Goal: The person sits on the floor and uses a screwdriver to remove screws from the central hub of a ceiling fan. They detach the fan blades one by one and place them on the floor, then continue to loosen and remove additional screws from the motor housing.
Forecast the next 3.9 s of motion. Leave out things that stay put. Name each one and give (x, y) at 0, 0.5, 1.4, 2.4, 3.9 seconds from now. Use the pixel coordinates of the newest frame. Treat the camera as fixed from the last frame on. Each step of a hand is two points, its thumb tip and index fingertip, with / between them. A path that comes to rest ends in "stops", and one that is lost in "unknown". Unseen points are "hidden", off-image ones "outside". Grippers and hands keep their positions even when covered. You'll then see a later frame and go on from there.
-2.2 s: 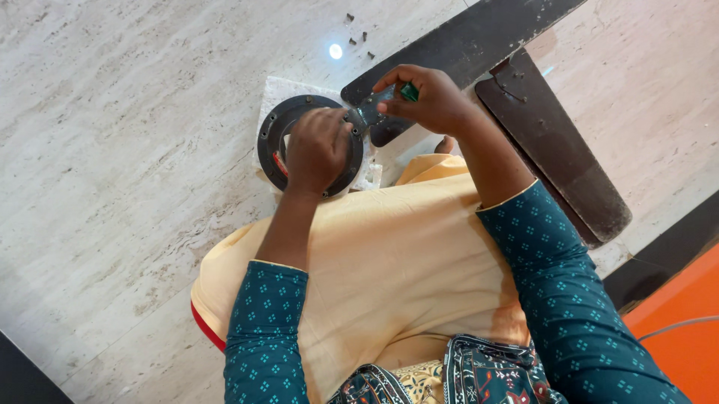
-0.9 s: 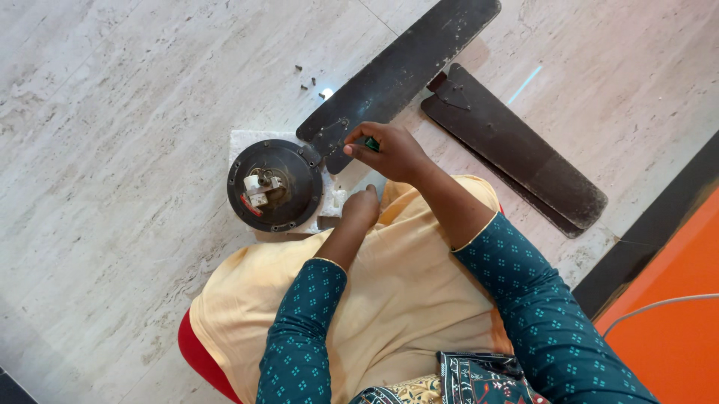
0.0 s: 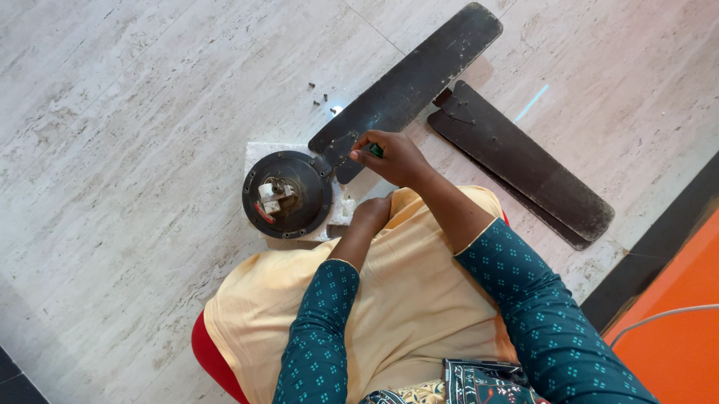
green-handled screwdriver: (375, 150) (376, 148) (375, 149) (348, 210) (205, 395)
left hand: (391, 206)/(395, 197) (393, 204)/(394, 197) (398, 207)/(398, 209) (365, 230)/(365, 222) outside/(223, 381)
right hand: (351, 156)/(358, 151) (352, 155)/(356, 148) (352, 156)/(356, 150) (326, 219)/(323, 209) (453, 214)/(460, 198)

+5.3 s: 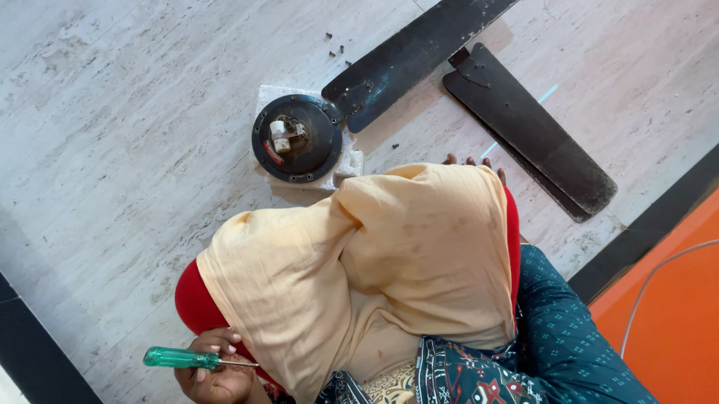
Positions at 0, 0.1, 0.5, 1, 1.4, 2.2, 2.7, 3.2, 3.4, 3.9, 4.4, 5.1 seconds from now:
green-handled screwdriver: (197, 359) (191, 351) (212, 336) (200, 351) (189, 347) (237, 171) (235, 173) (239, 177) (239, 176) (239, 176) (239, 177) (256, 167)
round black fan motor housing: (297, 138) (297, 138) (297, 138) (297, 138) (297, 138) (284, 146) (279, 149) (282, 152) (281, 151) (275, 148) (266, 142) (266, 142)
long black fan blade: (421, 50) (421, 50) (421, 50) (421, 50) (421, 50) (427, 43) (437, 79) (464, 120) (448, 89) (446, 98) (416, 95) (416, 95)
small dark screw: (395, 146) (395, 146) (395, 146) (395, 146) (388, 150) hidden hidden hidden hidden hidden (377, 85) hidden
left hand: (200, 366)/(212, 345) (197, 365)/(205, 344) (217, 344)/(226, 325) (205, 356)/(212, 338) (189, 355)/(199, 339) (233, 179)/(247, 174) (232, 180)/(247, 176) (235, 184)/(250, 179) (236, 184)/(250, 179) (235, 184)/(249, 178) (236, 184)/(250, 179) (256, 177)/(268, 172)
right hand: (459, 190)/(465, 166) (462, 190)/(469, 168) (471, 180)/(477, 171) (405, 158)/(384, 157) (399, 154)/(392, 151) (359, 55)/(362, 53) (369, 76)/(375, 74) (389, 106)/(396, 107) (382, 94)/(386, 91) (384, 99)/(388, 97) (376, 90)/(374, 87) (334, 87)/(328, 76)

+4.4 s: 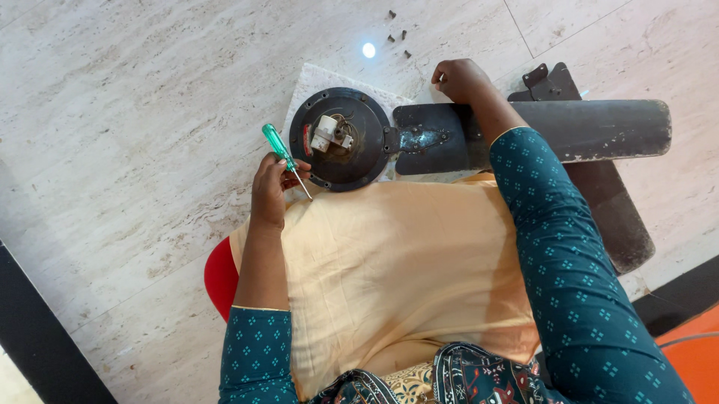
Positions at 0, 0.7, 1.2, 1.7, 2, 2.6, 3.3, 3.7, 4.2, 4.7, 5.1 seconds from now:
green-handled screwdriver: (283, 155) (306, 149) (384, 174) (410, 105) (403, 108) (394, 112) (393, 108) (402, 108) (397, 110) (401, 104) (420, 93)
left hand: (279, 162)/(294, 159) (305, 161)/(317, 157) (382, 186)/(372, 176) (321, 148)/(304, 125) (321, 148)/(303, 123) (320, 147)/(309, 125) (322, 145)/(311, 127) stops
right hand: (438, 84)/(436, 79) (414, 80)/(409, 65) (375, 163)/(396, 159) (400, 86)/(427, 92) (390, 98)/(416, 99) (390, 99)/(403, 99) (400, 119)/(377, 111) (397, 102)/(416, 57) (402, 107)/(392, 79) (395, 111)/(394, 84) (409, 100)/(415, 80)

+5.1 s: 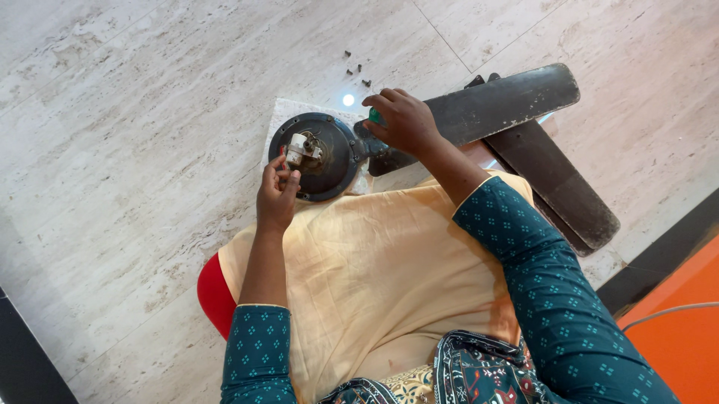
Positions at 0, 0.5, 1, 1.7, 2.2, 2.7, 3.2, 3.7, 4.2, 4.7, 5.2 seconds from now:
green-handled screwdriver: (374, 116) (386, 111) (388, 141) (383, 147) (380, 151) (373, 163) (411, 155) (409, 156) (410, 151) (412, 146) (371, 127)
long black fan blade: (471, 113) (471, 113) (475, 114) (476, 119) (481, 141) stops
left hand: (297, 173)/(286, 158) (296, 173)/(285, 158) (301, 180)/(284, 164) (319, 197)/(297, 172) stops
right hand: (365, 123)/(367, 105) (386, 118)/(380, 103) (384, 167)/(383, 113) (383, 170)/(383, 112) (379, 175)/(386, 126) (376, 187)/(367, 136) (359, 160)/(358, 148) (353, 146)/(356, 141) (358, 148)/(354, 143) (356, 147)/(354, 144) (354, 124)/(369, 120)

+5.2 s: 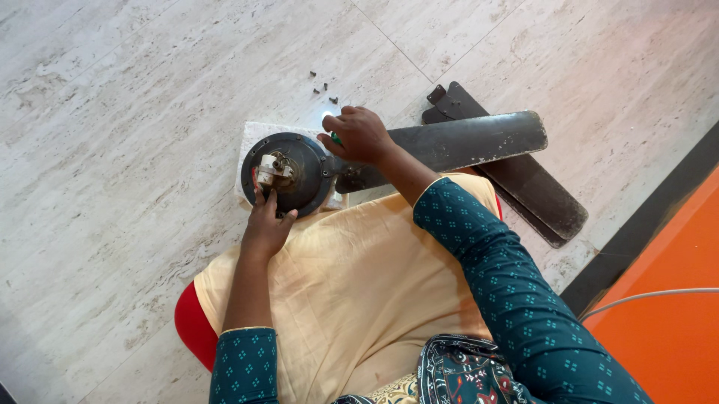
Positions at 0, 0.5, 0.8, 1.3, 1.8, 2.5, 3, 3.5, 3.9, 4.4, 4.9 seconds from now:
green-handled screwdriver: (336, 138) (344, 129) (344, 126) (341, 125) (339, 125) (342, 128) (341, 132) (335, 138) stops
right hand: (319, 136)/(333, 132) (331, 131)/(341, 122) (341, 131)/(339, 117) (340, 133)/(335, 116) (335, 133)/(331, 110) (338, 133)/(334, 110) (335, 135)/(334, 115) (322, 144)/(333, 126) (323, 143)/(335, 127) (323, 144)/(335, 130) (321, 144)/(328, 129)

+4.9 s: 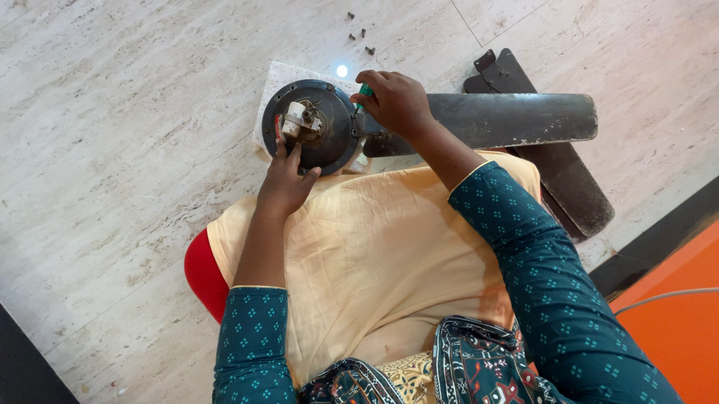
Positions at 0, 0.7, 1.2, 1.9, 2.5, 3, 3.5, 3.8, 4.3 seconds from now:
right hand: (350, 97)/(360, 81) (359, 109)/(353, 103) (352, 101)/(349, 92) (357, 107)/(345, 95) (354, 98)/(355, 74) (345, 107)/(352, 84) (344, 108)/(349, 87) (345, 104)/(351, 90) (346, 107)/(341, 82)

